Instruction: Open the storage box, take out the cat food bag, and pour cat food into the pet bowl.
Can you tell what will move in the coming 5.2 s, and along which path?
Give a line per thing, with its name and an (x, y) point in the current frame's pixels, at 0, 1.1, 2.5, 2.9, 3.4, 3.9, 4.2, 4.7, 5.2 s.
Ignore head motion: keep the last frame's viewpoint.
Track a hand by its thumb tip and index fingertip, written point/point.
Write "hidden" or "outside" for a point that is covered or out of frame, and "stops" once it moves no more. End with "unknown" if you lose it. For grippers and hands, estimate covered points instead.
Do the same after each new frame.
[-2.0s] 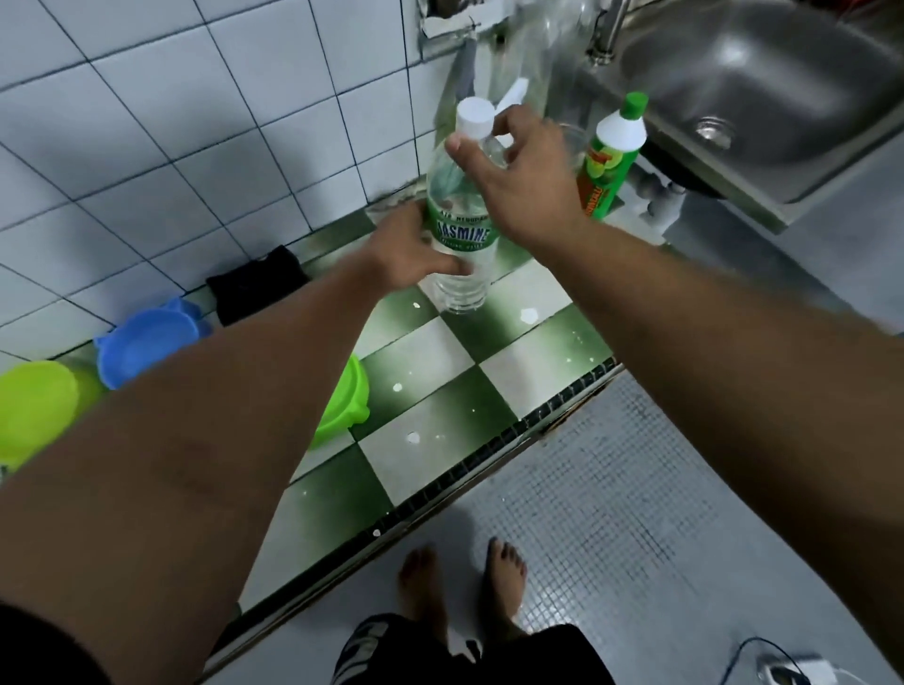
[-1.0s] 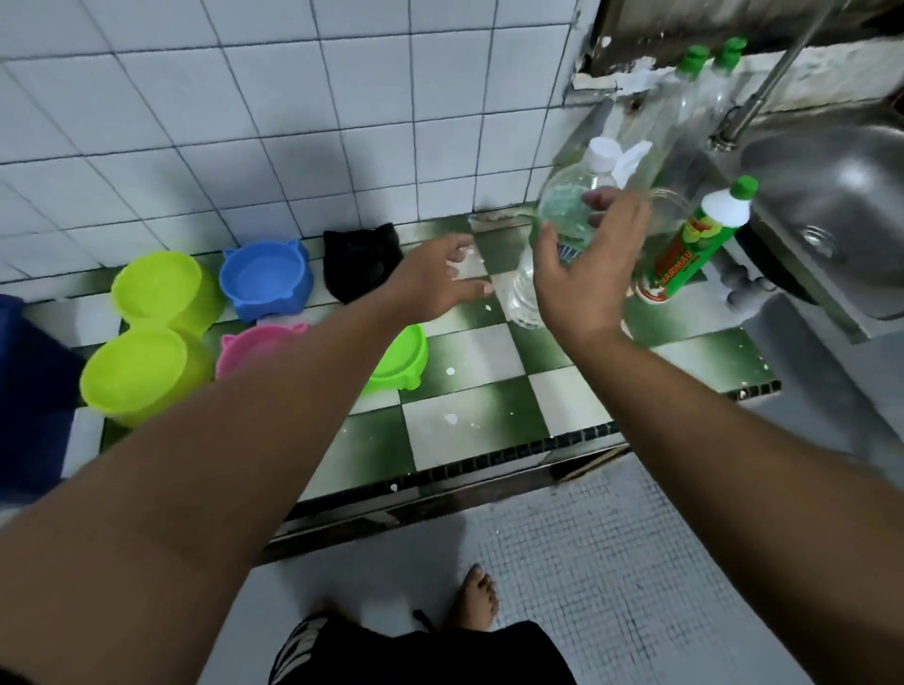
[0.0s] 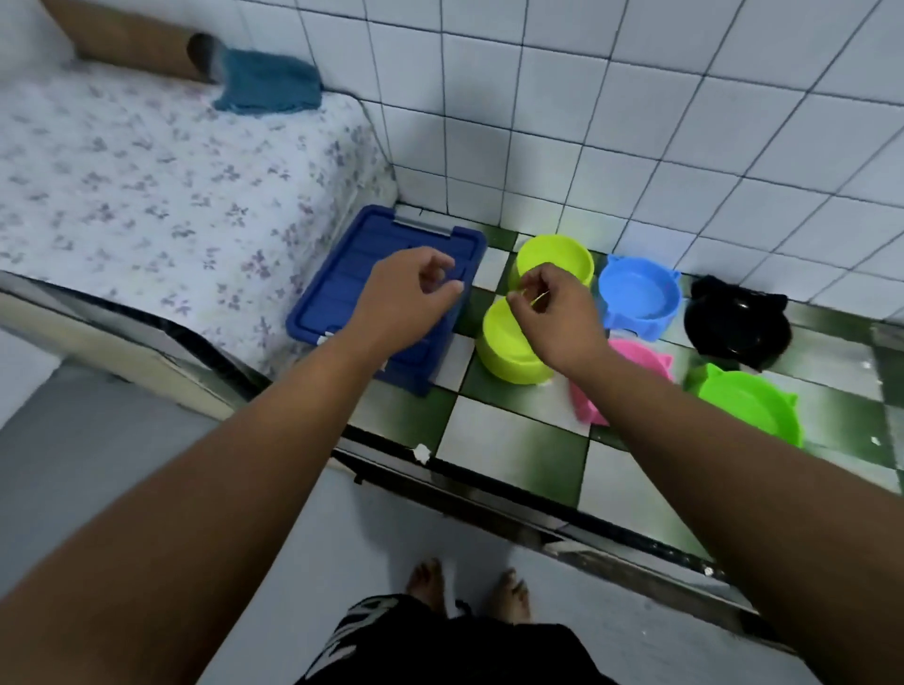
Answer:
blue storage box lid with handle: (379, 282) (424, 300) (403, 226) (243, 197) (232, 206) (187, 188) stops
light blue cat food bag: hidden hidden hidden hidden hidden (387, 291) (392, 297) (392, 271) (372, 228)
left hand: (460, 288)/(452, 271) (347, 356)/(346, 340) (331, 217)/(308, 179) (168, 184)/(143, 160) (160, 188)/(138, 169) (357, 292)/(376, 264) (352, 324)/(374, 299) (372, 247)/(370, 253) (371, 174)/(380, 175)
right hand: (513, 295)/(519, 293) (450, 233)/(442, 214) (397, 194)/(454, 175) (206, 172)/(278, 134) (190, 176)/(260, 153) (434, 279)/(422, 271) (441, 346)/(422, 319) (422, 317)/(430, 281) (434, 285)/(416, 257)

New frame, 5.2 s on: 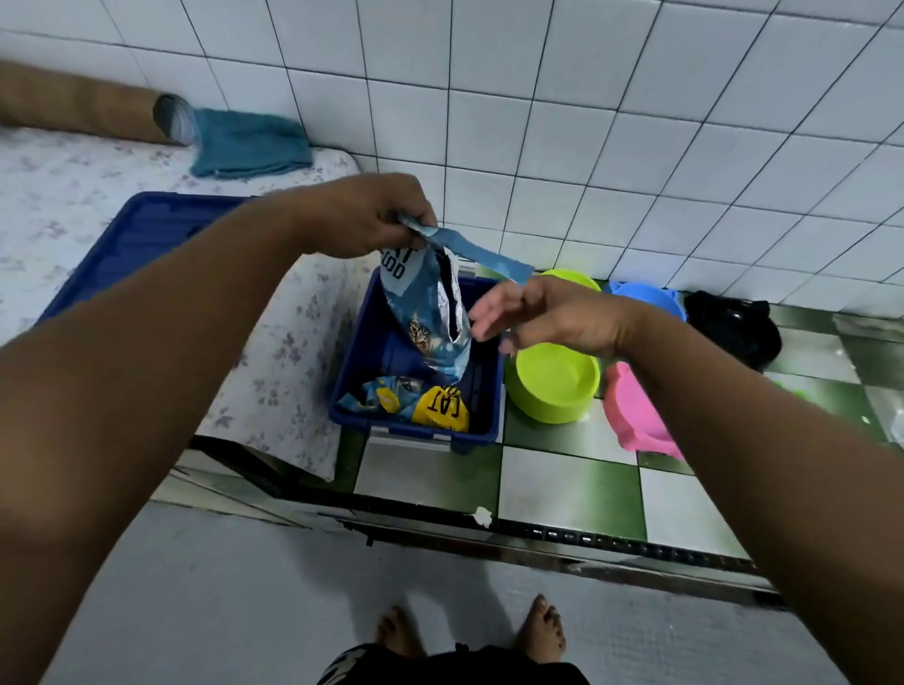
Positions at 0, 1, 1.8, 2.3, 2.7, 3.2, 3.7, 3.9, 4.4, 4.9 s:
light blue cat food bag: (428, 299) (682, 275) (803, 255) (791, 268) (780, 271) (773, 278) (757, 279) stops
left hand: (418, 242)/(428, 243) (736, 177)/(777, 109) (806, 297)/(771, 294) (827, 276)/(782, 307) (814, 276)/(775, 310) (824, 280)/(778, 311) (768, 285)/(776, 311) (769, 287)/(773, 312) (769, 286)/(771, 312) (763, 281)/(770, 307)
right hand: (504, 352)/(480, 324) (719, 178)/(698, 201) (884, 205)/(874, 233) (822, 207)/(820, 226) (799, 209)/(796, 227) (776, 215)/(778, 232) (767, 215)/(766, 229) (769, 217)/(766, 231) (771, 216)/(769, 230) (775, 213)/(773, 228)

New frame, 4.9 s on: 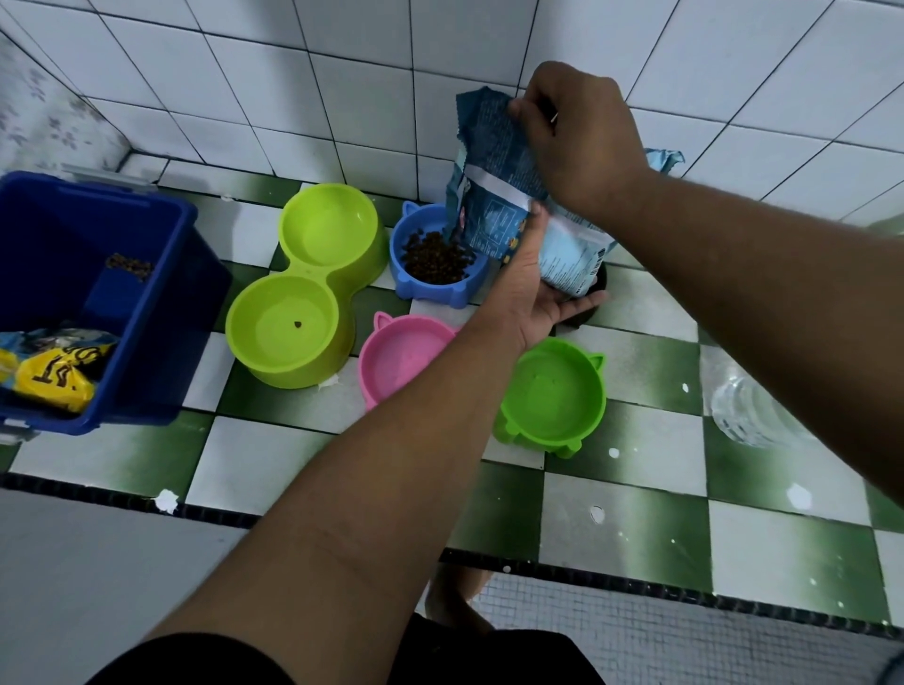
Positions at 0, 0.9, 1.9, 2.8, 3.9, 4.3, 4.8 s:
light blue cat food bag: (528, 198) (609, 176) (650, 240) (705, 215) (483, 345) (478, 344) (488, 345)
left hand: (544, 206)/(574, 242) (626, 213)/(595, 229) (696, 243)/(700, 275) (722, 249)/(692, 273) (520, 349)/(559, 363) (523, 347)/(556, 363) (534, 347)/(563, 365)
right hand: (522, 96)/(536, 123) (711, 77)/(700, 117) (670, 147)/(673, 160) (821, 132)/(805, 143) (455, 266)/(464, 262) (446, 267)/(458, 263) (460, 264)/(470, 263)

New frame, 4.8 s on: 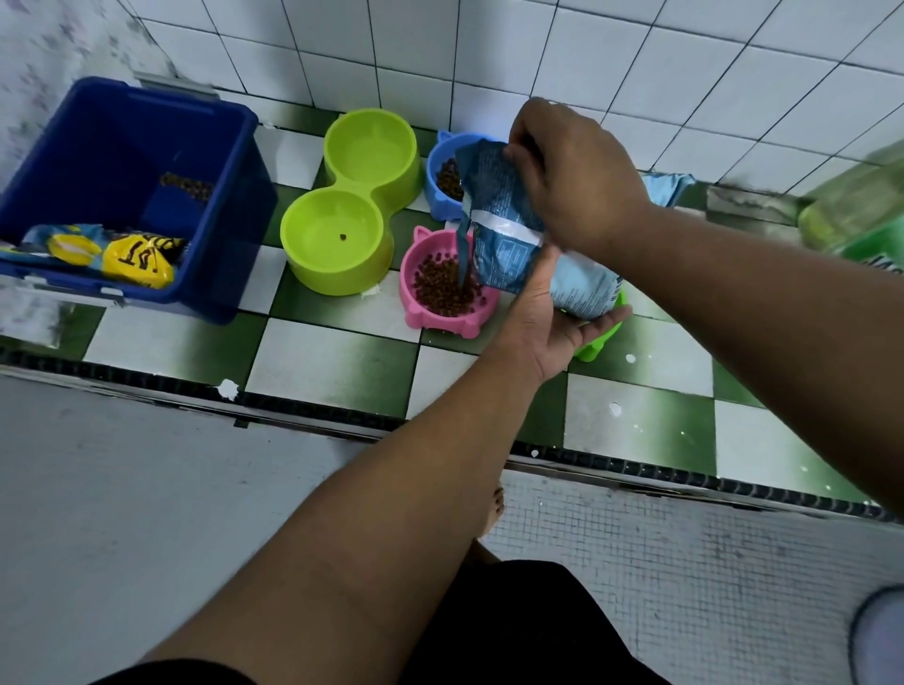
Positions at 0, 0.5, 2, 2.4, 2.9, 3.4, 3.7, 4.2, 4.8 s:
light blue cat food bag: (530, 233) (550, 221) (702, 284) (722, 288) (741, 294) (743, 301) (724, 280) (715, 301) (410, 185)
left hand: (570, 237)/(591, 265) (581, 243)/(583, 266) (709, 284)/(715, 313) (723, 291)/(723, 315) (681, 278)/(675, 309) (660, 251)/(642, 258) (634, 228)/(633, 226) (631, 236)/(646, 217) (306, 89)/(305, 96)
right hand: (516, 142)/(522, 146) (609, 133)/(609, 147) (701, 187)/(699, 203) (744, 193)/(738, 212) (833, 213)/(824, 240) (848, 238)/(844, 265) (831, 239)/(805, 255) (827, 250)/(799, 267) (534, 109)/(512, 125)

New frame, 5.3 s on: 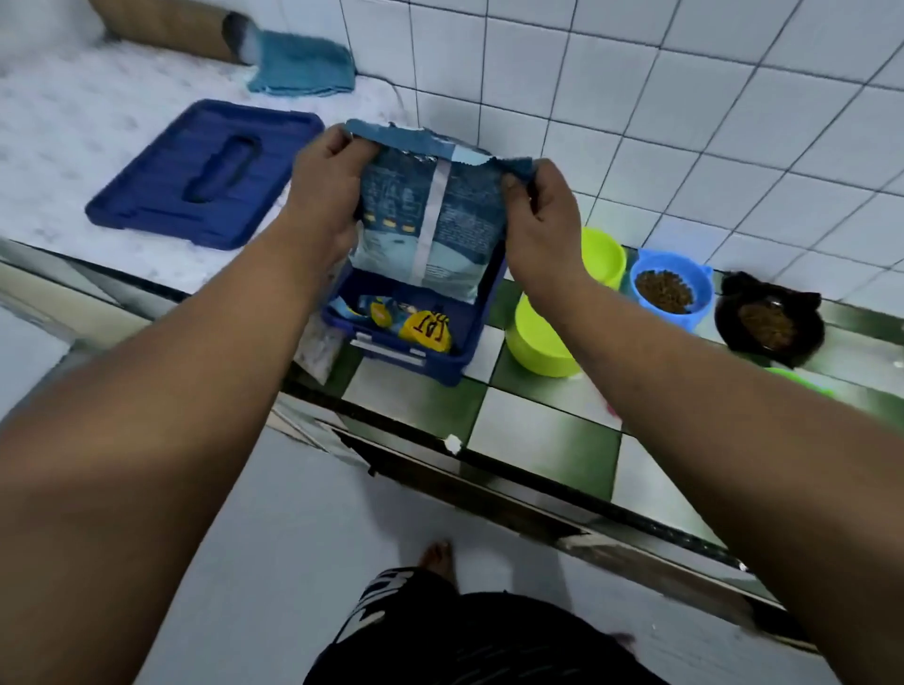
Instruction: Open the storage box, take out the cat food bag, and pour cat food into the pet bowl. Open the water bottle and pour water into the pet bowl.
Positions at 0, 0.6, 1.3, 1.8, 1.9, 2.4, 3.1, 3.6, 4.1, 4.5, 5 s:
light blue cat food bag: (431, 215) (445, 240) (446, 293) (426, 289) stops
left hand: (389, 145)/(390, 137) (387, 230)/(399, 212) (430, 281)/(437, 273) (776, 312)/(769, 300) (871, 344)/(863, 329) outside outside outside outside outside outside
right hand: (512, 180)/(503, 190) (497, 237)/(492, 238) (452, 333)/(464, 308) (764, 326)/(754, 313) (858, 347)/(853, 335) outside outside outside outside outside outside

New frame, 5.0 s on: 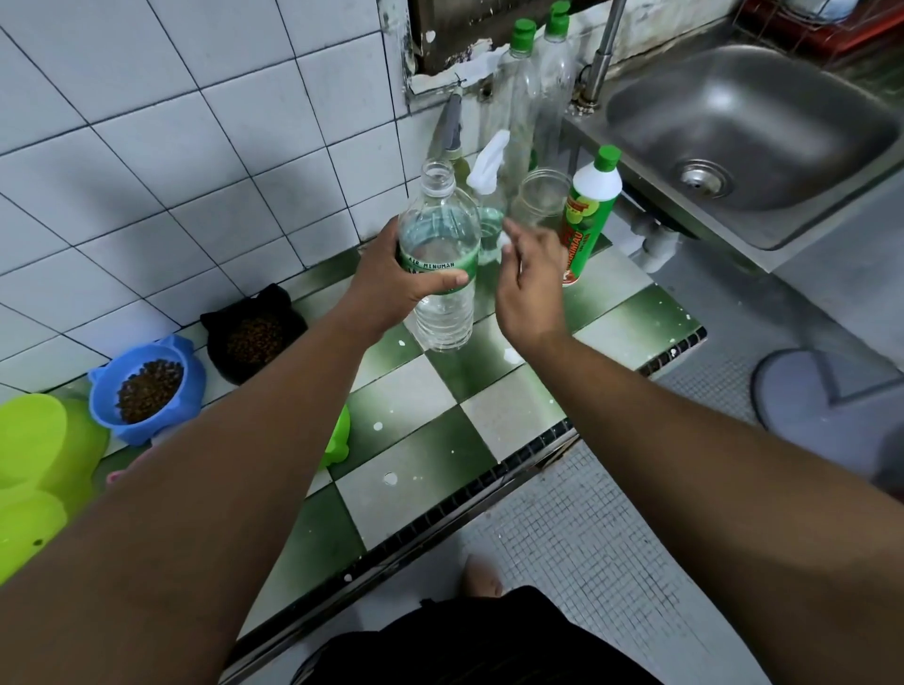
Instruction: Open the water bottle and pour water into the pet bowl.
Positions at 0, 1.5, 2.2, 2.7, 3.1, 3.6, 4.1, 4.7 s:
clear water bottle with green label: (441, 258) (443, 258) (247, 287) (107, 366) (91, 382) (94, 391) (89, 395) (90, 398)
white bottle cap: (504, 242) hidden (478, 370) hidden hidden hidden hidden hidden
left hand: (469, 284)/(436, 228) (482, 265)/(429, 227) (269, 273)/(230, 268) (84, 342)/(87, 362) (69, 365)/(83, 383) (71, 373)/(86, 394) (73, 381)/(85, 400) (70, 382)/(83, 401)
right hand: (509, 248)/(505, 226) (441, 344)/(468, 294) (325, 362)/(346, 289) (249, 384)/(219, 309) (233, 384)/(190, 318) (237, 384)/(179, 323) stops

